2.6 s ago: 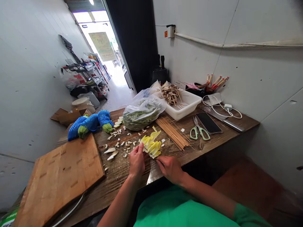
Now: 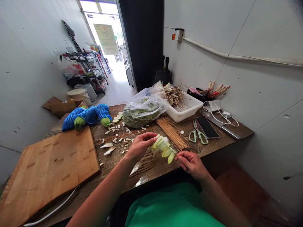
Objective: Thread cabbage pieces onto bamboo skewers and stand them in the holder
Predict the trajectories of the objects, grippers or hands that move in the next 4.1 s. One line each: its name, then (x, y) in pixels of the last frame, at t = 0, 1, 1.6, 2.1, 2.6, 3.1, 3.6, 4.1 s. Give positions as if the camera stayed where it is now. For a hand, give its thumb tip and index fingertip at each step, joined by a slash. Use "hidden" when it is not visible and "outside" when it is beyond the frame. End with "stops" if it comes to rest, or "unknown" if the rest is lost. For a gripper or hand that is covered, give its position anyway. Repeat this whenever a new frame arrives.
bamboo skewer with cabbage pieces: (164, 148) (166, 139) (157, 137) (156, 139) (159, 142) (159, 143) (161, 145) (153, 162)
left hand: (157, 139)/(157, 136) (150, 136)/(148, 130) (165, 145)/(166, 148) (164, 144)/(164, 147) (164, 142)/(165, 142) (163, 142)/(165, 142) (146, 142)/(147, 137) (148, 153)/(150, 155)
right hand: (178, 157)/(175, 161) (177, 149)/(174, 153) (166, 153)/(163, 159) (166, 155)/(162, 159) (168, 155)/(165, 160) (168, 156)/(165, 162) (170, 156)/(167, 161) (165, 166)/(164, 174)

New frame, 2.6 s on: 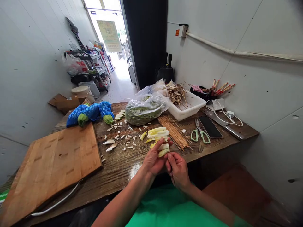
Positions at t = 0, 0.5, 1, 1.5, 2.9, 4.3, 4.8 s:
bamboo skewer with cabbage pieces: (160, 140) (160, 141) (162, 143) (154, 160) (163, 164) (168, 156) (169, 157)
thin pale cabbage strip: (150, 140) (150, 140) (150, 140) (150, 140) (150, 140) (158, 142) (158, 142)
left hand: (165, 140)/(166, 140) (164, 140)/(166, 140) (147, 139)/(148, 135) (149, 151)/(151, 153) (159, 155)/(160, 155) (158, 142)/(159, 143) (158, 142)/(158, 143)
right hand: (169, 153)/(166, 159) (169, 154)/(166, 160) (171, 154)/(168, 159) (166, 164)/(165, 172) (176, 167)/(175, 175) (181, 161)/(180, 168) (182, 161)/(180, 168)

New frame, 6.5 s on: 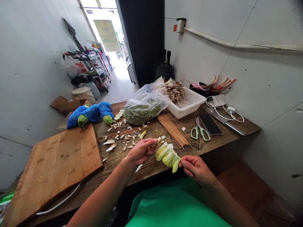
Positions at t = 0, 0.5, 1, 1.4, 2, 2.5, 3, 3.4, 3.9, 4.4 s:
bamboo skewer with cabbage pieces: (168, 156) (169, 157) (168, 157) (175, 148) (178, 145) (198, 111) (204, 79) (196, 84) (147, 145) (149, 161)
small yellow cabbage leaf: (143, 134) (143, 134) (143, 134) (143, 134) (144, 131) (146, 136) (151, 138) (148, 139) hidden hidden
thin pale cabbage strip: (158, 141) (158, 142) (162, 150) (168, 140) (171, 136) hidden hidden hidden hidden hidden
left hand: (159, 141)/(154, 145) (160, 142)/(154, 146) (163, 146)/(161, 150) (141, 132)/(141, 129) (144, 134)/(144, 132) (149, 139)/(148, 138) (151, 143)/(150, 139) (149, 142)/(149, 139) (125, 153)/(133, 135) (145, 160)/(146, 154)
right hand: (182, 161)/(180, 168) (182, 161)/(180, 168) (181, 162)/(180, 169) (189, 156)/(187, 161) (191, 153)/(188, 158) (207, 123)/(202, 126) (210, 84)/(206, 88) (204, 88)/(203, 94) (164, 146)/(166, 152) (181, 172)/(180, 171)

